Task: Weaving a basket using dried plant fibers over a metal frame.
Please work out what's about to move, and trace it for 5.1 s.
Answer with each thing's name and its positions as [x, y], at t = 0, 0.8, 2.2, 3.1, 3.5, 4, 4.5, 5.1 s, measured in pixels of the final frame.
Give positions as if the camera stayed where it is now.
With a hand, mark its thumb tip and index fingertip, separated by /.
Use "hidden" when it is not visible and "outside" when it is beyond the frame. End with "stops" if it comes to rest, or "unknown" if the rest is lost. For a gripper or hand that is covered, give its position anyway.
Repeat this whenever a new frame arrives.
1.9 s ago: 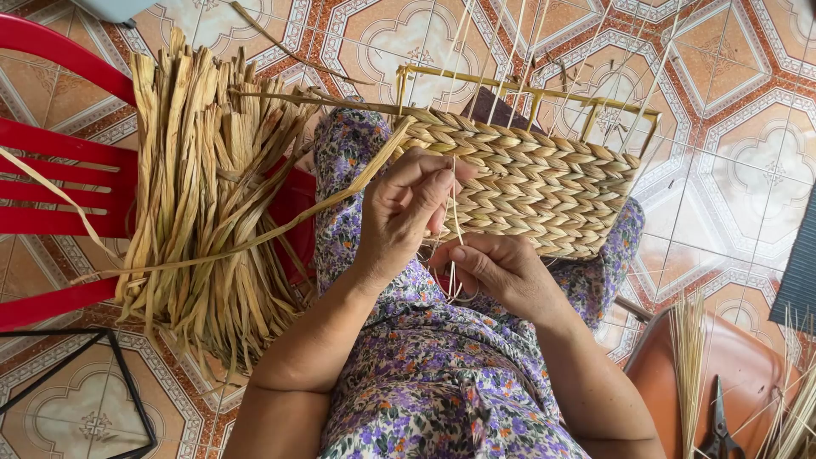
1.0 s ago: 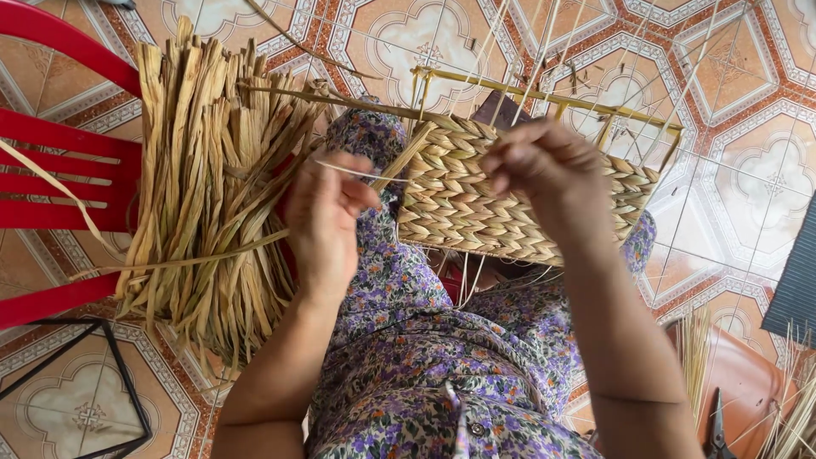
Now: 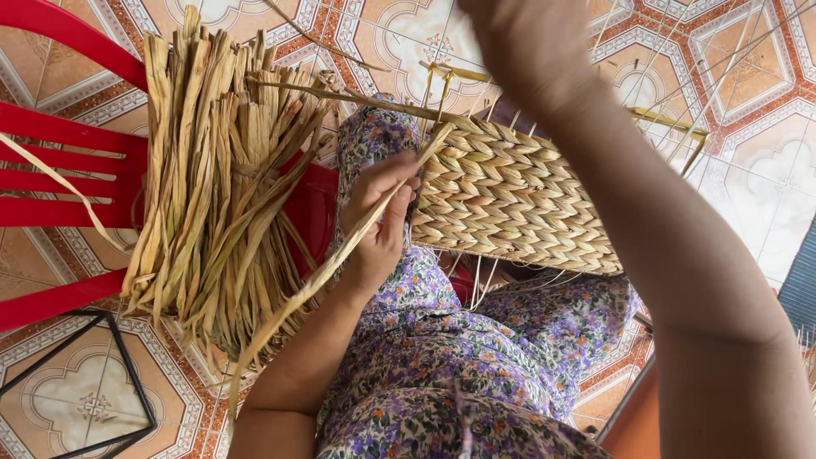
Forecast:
woven basket on yellow metal frame: [535, 185] [542, 188] [557, 185] [561, 186] [561, 191] stops
long tan dried fiber strand: [325, 272] [344, 178] [293, 144] [331, 127] [371, 225] [556, 220] [544, 330] [545, 336]
shorter brown dried fiber strand: [338, 96] [338, 96] [421, 84] [424, 30] [434, 81] [545, 150] [484, 99] [668, 93]
left hand: [408, 184]/[408, 166] [444, 118]/[438, 118] [439, 108]/[453, 105] [445, 111]/[446, 106] [444, 107]/[439, 106] [440, 117]/[455, 108] [453, 110]/[454, 103] [468, 102]/[464, 99]
right hand: [461, 29]/[456, 34] [430, 84]/[437, 83] [491, 84]/[486, 88] [467, 121]/[474, 101] [508, 161]/[498, 144] [600, 265]/[593, 275] [540, 173]/[523, 156] [532, 123]/[513, 75]

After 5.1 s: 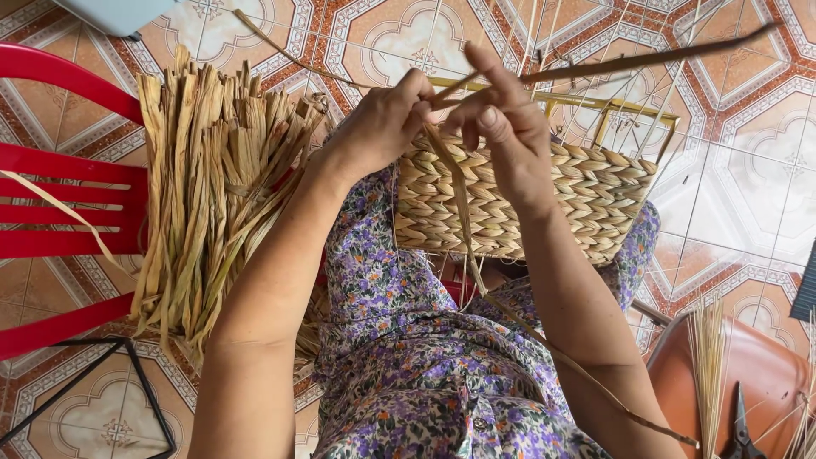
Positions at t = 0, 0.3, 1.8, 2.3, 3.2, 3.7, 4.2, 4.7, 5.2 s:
long tan dried fiber strand: [510, 314] [510, 283] [605, 110] [571, 144] [615, 205] stops
shorter brown dried fiber strand: [599, 68] [469, 118] [480, 198] [480, 198] [552, 144] [582, 55] [605, 98] hidden hidden
left hand: [433, 102]/[429, 99] [444, 109]/[447, 105] [454, 114]/[454, 110] [447, 84]/[445, 82] [465, 109]/[464, 100] [474, 115]/[472, 116] [485, 106]/[466, 122] [285, 136]/[283, 129] [171, 158]/[157, 154]
right hand: [476, 111]/[457, 70] [467, 129]/[487, 95] [526, 117]/[518, 100] [535, 146]/[559, 146] [498, 120]/[500, 114] [495, 128]/[500, 121] [502, 125]/[524, 135] [655, 188]/[659, 187] [527, 276]/[516, 260]

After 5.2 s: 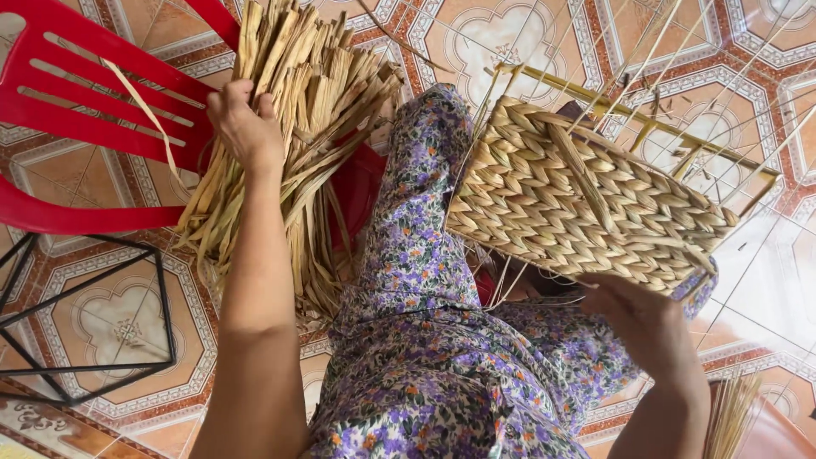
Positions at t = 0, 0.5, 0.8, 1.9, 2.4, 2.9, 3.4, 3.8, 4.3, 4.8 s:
woven basket on yellow metal frame: [599, 189] [599, 189] [599, 189] [599, 189] [603, 204] stops
long tan dried fiber strand: [676, 245] [676, 245] [676, 245] [676, 245] [676, 245] [676, 245] [703, 256] [727, 266] [721, 156] [658, 228]
wide golden dried fiber strand: [249, 96] [302, 69] [487, 177] [657, 204] [728, 215] [723, 222] [681, 179] [753, 123] [644, 232] [649, 274]
left hand: [262, 100]/[251, 94] [295, 76]/[288, 78] [467, 169]/[469, 161] [545, 141]/[548, 132] [570, 128]/[569, 123] [563, 142]/[564, 140] [588, 139]/[591, 132] [582, 131]/[577, 128] [594, 133]/[591, 134] [605, 129]/[600, 138]
right hand: [586, 304]/[578, 285] [553, 252]/[546, 238] [582, 224]/[599, 153] unknown

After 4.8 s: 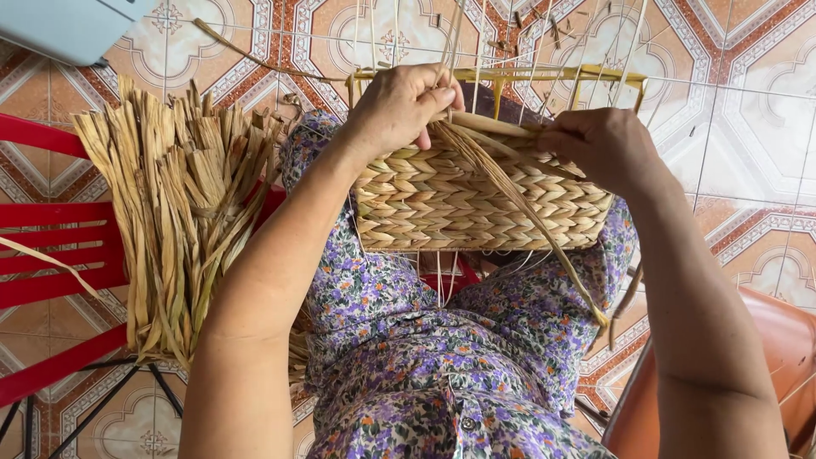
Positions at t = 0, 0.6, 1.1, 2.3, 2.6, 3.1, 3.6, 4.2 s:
woven basket on yellow metal frame: [491, 163] [487, 159] [489, 163] [486, 161] [484, 161] [481, 159] [479, 154] [479, 151]
wide golden dried fiber strand: [535, 223] [511, 125] [589, 61] [557, 124] [622, 208] stops
left hand: [450, 95]/[453, 105] [452, 95]/[454, 87] [451, 105]/[444, 95] [451, 90]/[454, 85] [467, 95]/[463, 66] [485, 139]/[472, 131] [479, 91]/[476, 95] [482, 106]/[475, 101]
right hand: [541, 137]/[544, 137] [511, 143]/[521, 131] [486, 100]/[487, 102] [524, 124]/[544, 119] [507, 179]/[522, 175] [503, 82]/[509, 79] [515, 91]/[505, 75] [510, 84]/[511, 86]

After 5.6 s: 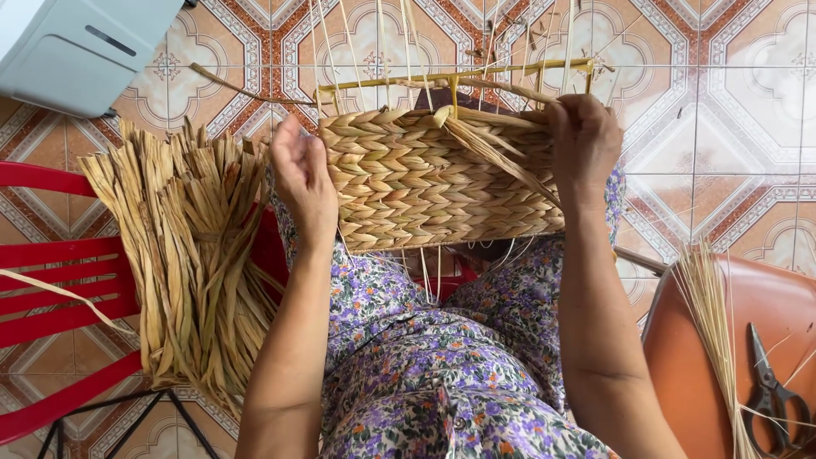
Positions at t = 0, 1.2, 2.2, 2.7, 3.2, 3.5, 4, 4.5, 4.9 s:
wide golden dried fiber strand: [523, 176] [523, 176] [523, 176] [523, 176] [523, 176] [523, 176] [523, 176] [517, 167] [589, 78]
left hand: [312, 140]/[296, 121] [354, 140]/[356, 123] [321, 122]/[339, 110] [328, 128]/[345, 116] [327, 131]/[344, 142] [327, 130]/[343, 138] [330, 136]/[342, 138] [453, 151]/[468, 125] [481, 131]/[476, 125]
right hand: [559, 101]/[566, 102] [640, 130]/[626, 130] [642, 138]/[631, 139] [643, 136]/[629, 140] [633, 134]/[629, 126] [633, 136]/[626, 128] [698, 145]/[692, 134] [509, 179]/[514, 165] [555, 114]/[544, 96]

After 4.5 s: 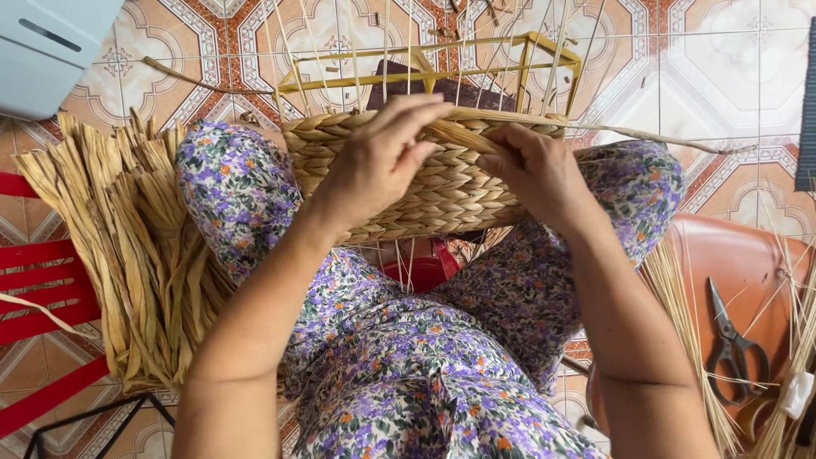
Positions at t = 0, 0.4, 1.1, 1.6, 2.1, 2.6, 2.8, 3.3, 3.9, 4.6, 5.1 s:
wide golden dried fiber strand: [491, 148] [562, 45] [623, 106] [565, 129] [598, 135] [629, 141] [542, 244] [585, 82] [529, 128] [611, 62] [604, 136]
left hand: [423, 133]/[438, 105] [454, 111]/[448, 104] [456, 112]/[462, 105] [465, 109]/[474, 102] [482, 128]/[481, 126] [466, 114]/[470, 112] [475, 103]/[479, 88] [491, 116]/[496, 112] [478, 112]/[476, 74] [476, 117]/[482, 105] [493, 104]/[496, 114]
right hand: [484, 160]/[490, 145] [527, 88]/[514, 68] [570, 124]/[555, 131] [504, 131]/[521, 117] [599, 128]/[595, 115] [514, 117]/[503, 106] [567, 65]/[549, 74] [555, 116]/[558, 84] [515, 150]/[536, 121] [514, 94]/[519, 88] [553, 133]/[545, 121]

